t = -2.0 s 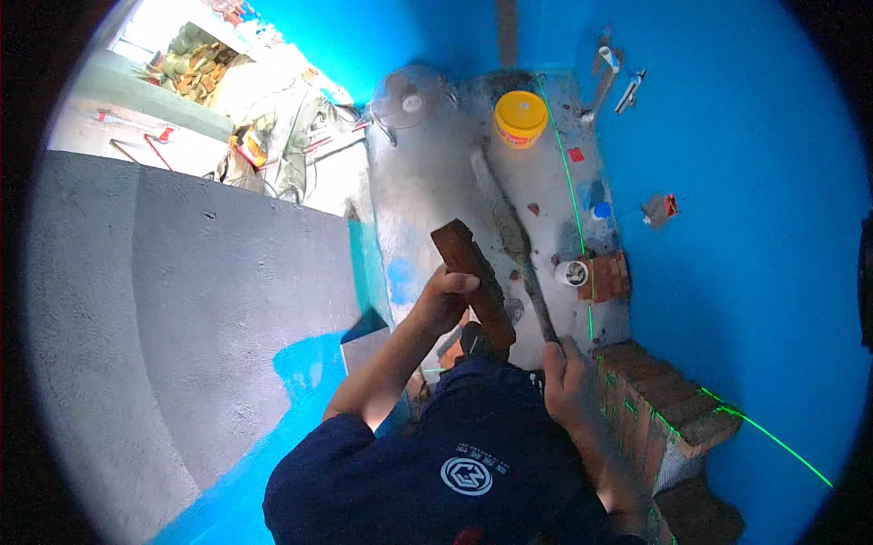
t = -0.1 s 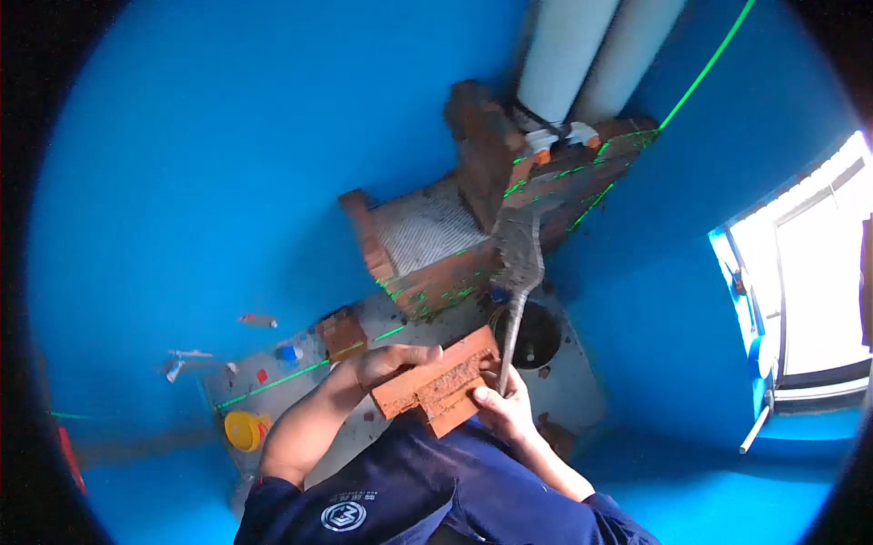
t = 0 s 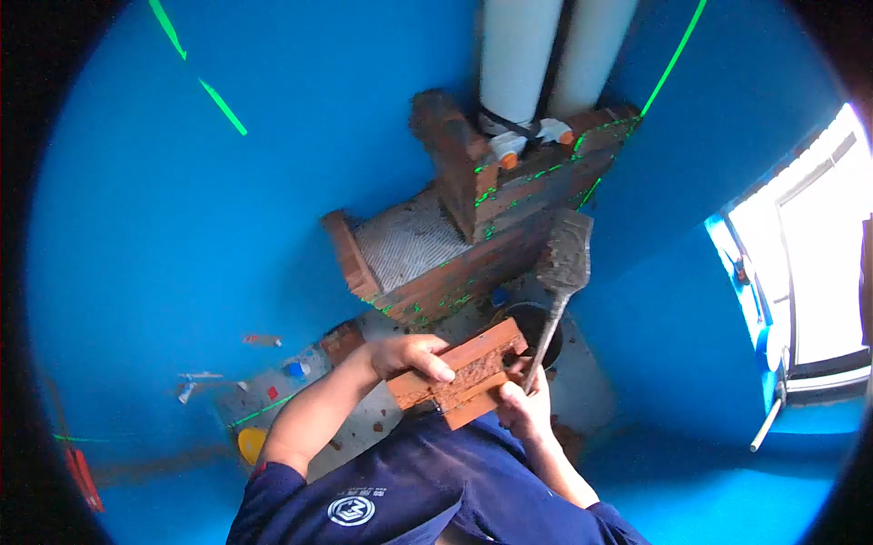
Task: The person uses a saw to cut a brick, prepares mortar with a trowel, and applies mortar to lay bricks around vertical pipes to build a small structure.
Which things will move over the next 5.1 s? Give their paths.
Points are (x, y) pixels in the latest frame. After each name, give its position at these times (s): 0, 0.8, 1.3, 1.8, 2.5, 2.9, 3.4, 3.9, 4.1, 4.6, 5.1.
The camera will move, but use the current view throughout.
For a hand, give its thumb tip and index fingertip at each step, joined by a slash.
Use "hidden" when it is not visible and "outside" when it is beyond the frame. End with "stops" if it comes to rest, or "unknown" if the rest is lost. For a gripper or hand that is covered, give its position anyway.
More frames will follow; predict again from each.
notched red brick: (464, 373) (468, 267) (496, 185) (484, 169) (492, 165) (496, 163) (496, 164) (496, 164) (497, 163) stops
long metal brick trowel: (559, 300) (568, 297) (565, 322) (542, 386) (543, 355) (524, 282) (526, 248) (544, 219) (546, 215) (546, 218) (541, 258)
left hand: (447, 376)/(467, 379) (486, 316)/(499, 268) (492, 195)/(485, 168) (477, 162)/(471, 136) (490, 158)/(494, 131) (502, 167)/(488, 142) (501, 168)/(490, 137) (499, 167)/(487, 132) (501, 168)/(488, 131) (502, 162)/(487, 138) (498, 157)/(484, 134)
right hand: (503, 386)/(514, 370) (514, 297)/(509, 305) (526, 330)/(515, 340) (514, 384)/(506, 396) (516, 376)/(509, 390) (498, 324)/(486, 346) (510, 296)/(484, 315) (543, 263)/(524, 289) (542, 262)/(528, 285) (540, 258)/(529, 284) (537, 312)/(516, 336)

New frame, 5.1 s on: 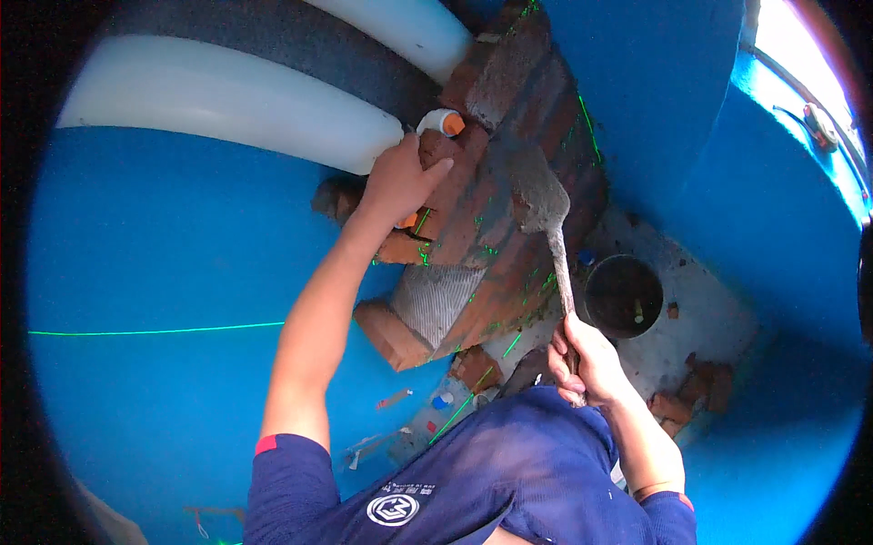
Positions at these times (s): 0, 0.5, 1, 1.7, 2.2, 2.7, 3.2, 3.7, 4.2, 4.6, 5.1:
notched red brick: (450, 173) (445, 174) (444, 168) (437, 175) (411, 186) (435, 174) (435, 177) (441, 171) stops
long metal brick trowel: (557, 245) (512, 277) (496, 285) (512, 285) (543, 217) (435, 179) (443, 192) (565, 229) (502, 257) (477, 311) (489, 307)
left hand: (448, 163)/(420, 150) (453, 167)/(416, 143) (453, 163)/(416, 141) (439, 165)/(408, 148) (370, 221)/(365, 215) (428, 185)/(415, 172) (427, 184)/(413, 166) (430, 179)/(408, 165) (428, 181)/(406, 172) (430, 185)/(405, 168) (378, 279)/(376, 273)
right hand: (577, 314)/(565, 350) (527, 336)/(517, 368) (494, 336)/(482, 364) (514, 340)/(506, 366) (602, 322)/(603, 270) (516, 240)/(492, 188) (525, 254)/(509, 210) (580, 281)/(586, 301) (526, 321)/(542, 323) (511, 361)/(524, 377) (521, 351)/(526, 366)

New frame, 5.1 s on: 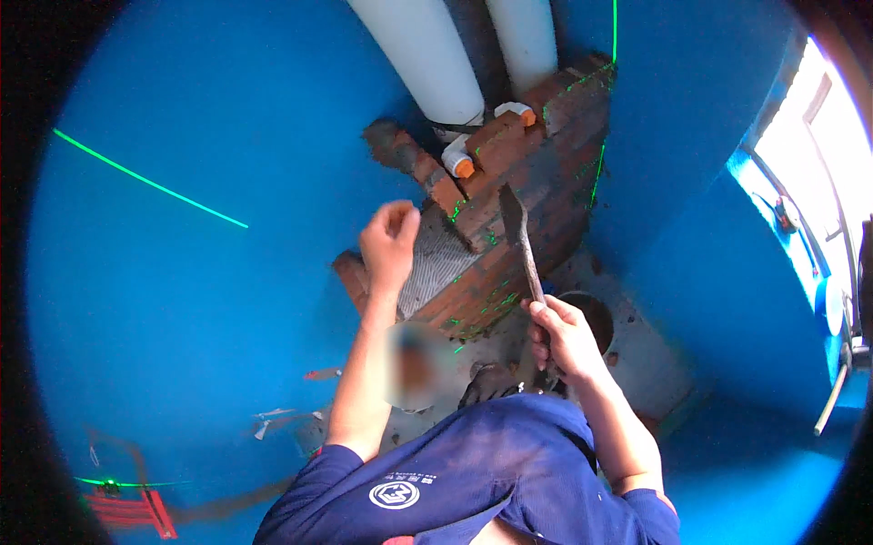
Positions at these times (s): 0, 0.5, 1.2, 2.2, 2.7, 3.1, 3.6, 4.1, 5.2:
long metal brick trowel: (527, 256) (488, 289) (442, 304) (433, 269) (433, 280) stops
green-handled flat trowel: (584, 343) (584, 343) (584, 343) (584, 343) (584, 343) (569, 361) (567, 352) (563, 341) (638, 103)
left hand: (414, 214)/(410, 210) (455, 329)/(454, 328) (462, 348)/(476, 353) (435, 386)/(435, 385) (434, 432)/(435, 438) (431, 486)/(434, 487) (442, 461)/(442, 467) (445, 461)/(448, 462) (422, 389)/(420, 395)
right hand: (536, 305)/(536, 321) (515, 350)/(505, 355) (468, 356)/(470, 352) (436, 317)/(440, 323) (555, 353)/(560, 356) (570, 361)/(571, 361) (572, 365)/(571, 360) (583, 357)/(584, 356) (605, 155)/(618, 155)

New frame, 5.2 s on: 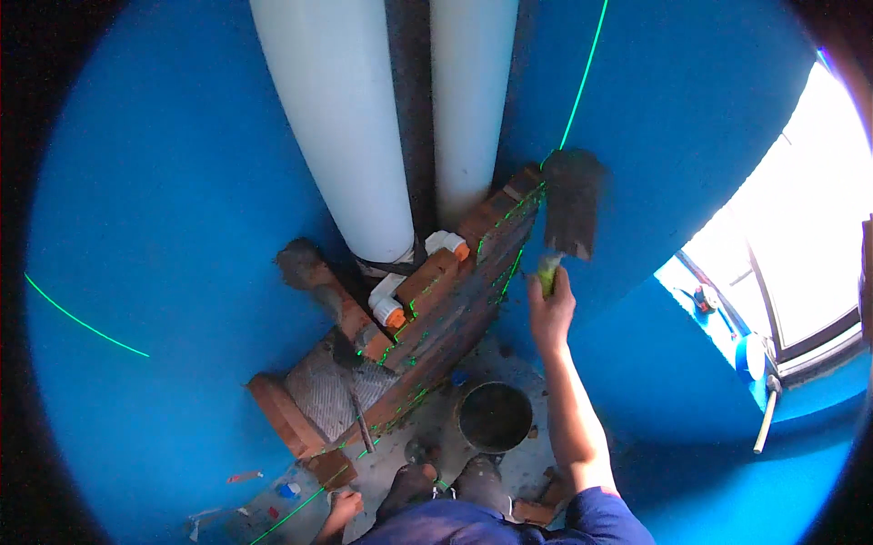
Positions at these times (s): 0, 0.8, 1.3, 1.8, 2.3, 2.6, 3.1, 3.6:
green-handled flat trowel: (570, 215) (543, 232) (564, 254) (526, 240) (553, 276) (519, 220) (513, 358) (512, 415)
left hand: (360, 493)/(360, 500) (352, 491)/(351, 499) (354, 486)/(351, 493) (348, 491)/(346, 497) (354, 479)/(355, 484) (346, 481)/(344, 485) (344, 485)/(344, 490) (379, 501)/(375, 507)
right hand: (536, 278)/(548, 275) (507, 299)/(527, 281) (527, 323)/(547, 303) (500, 301)/(514, 283) (525, 334)/(540, 315) (503, 290)/(513, 271) (489, 403)/(504, 389) (504, 442)/(510, 444)

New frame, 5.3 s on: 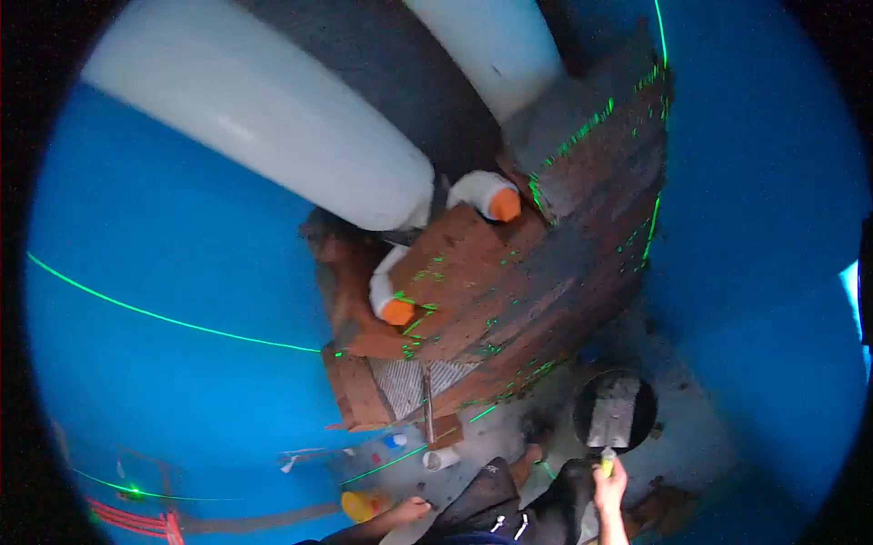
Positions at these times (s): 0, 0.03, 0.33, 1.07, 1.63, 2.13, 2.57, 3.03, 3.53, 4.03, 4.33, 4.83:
green-handled flat trowel: (612, 420) (612, 415) (579, 375) (553, 292) (549, 304) (550, 392) (443, 333) (445, 344) (415, 406) (399, 380) (573, 452) (625, 453)
left hand: (431, 506)/(430, 511) (431, 503)/(428, 507) (429, 476)/(427, 483) (425, 459)/(421, 465) (431, 458)/(429, 461) (436, 455)/(437, 460) (445, 456)/(446, 463) (436, 461)/(436, 467) (444, 452)/(442, 459) (430, 450)/(423, 456) (443, 446)/(444, 448) (414, 482)/(411, 488)
right hand: (597, 465)/(604, 454) (594, 470)/(603, 455) (514, 484)/(535, 460) (502, 388)/(532, 365) (516, 411)/(531, 395) (495, 468)/(517, 456) (486, 469)/(466, 433) (502, 471)/(475, 426) (437, 513)/(425, 482) outside/(442, 511) outside/(516, 531) (603, 473)/(611, 480)

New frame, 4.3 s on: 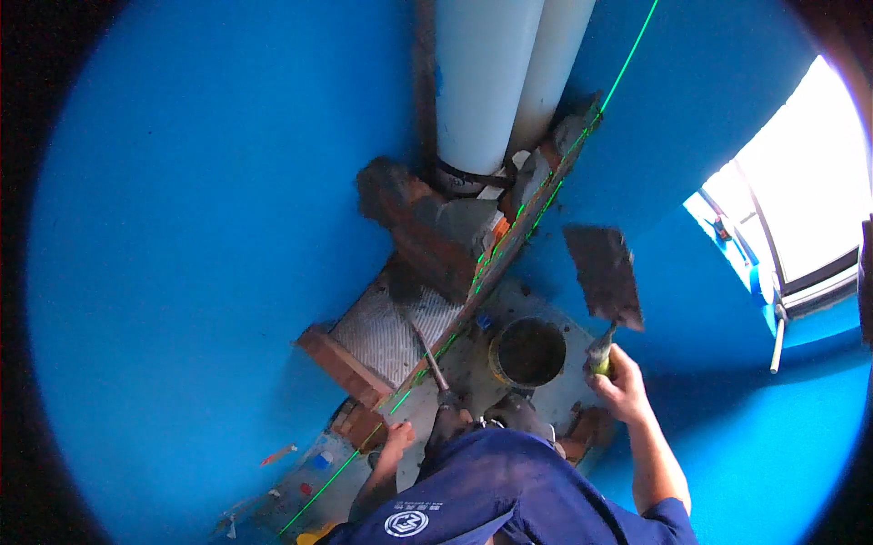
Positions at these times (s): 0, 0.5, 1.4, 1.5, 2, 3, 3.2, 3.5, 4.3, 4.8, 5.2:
green-handled flat trowel: (606, 282) (558, 371) (515, 366) (526, 366) (573, 288) (409, 175) (413, 167) (402, 170) (434, 167) (372, 240) (392, 255)
left hand: (406, 423)/(406, 425) (398, 468)/(398, 475) (430, 523)/(432, 527) (428, 517)/(429, 521) (426, 457)/(426, 464) (405, 438)/(407, 442) (405, 432)/(408, 437) (405, 433)/(408, 437) (405, 433)/(407, 438) (394, 439)/(398, 444) (394, 440)/(397, 446)
right hand: (593, 375)/(593, 361) (550, 390)/(557, 396) (536, 382)/(535, 375) (544, 387)/(542, 382) (612, 357)/(596, 333) (452, 234)/(477, 236) (462, 236)/(486, 232) (455, 244)/(453, 210) (484, 315)/(474, 281) (410, 315)/(401, 314) (412, 341)/(410, 337)

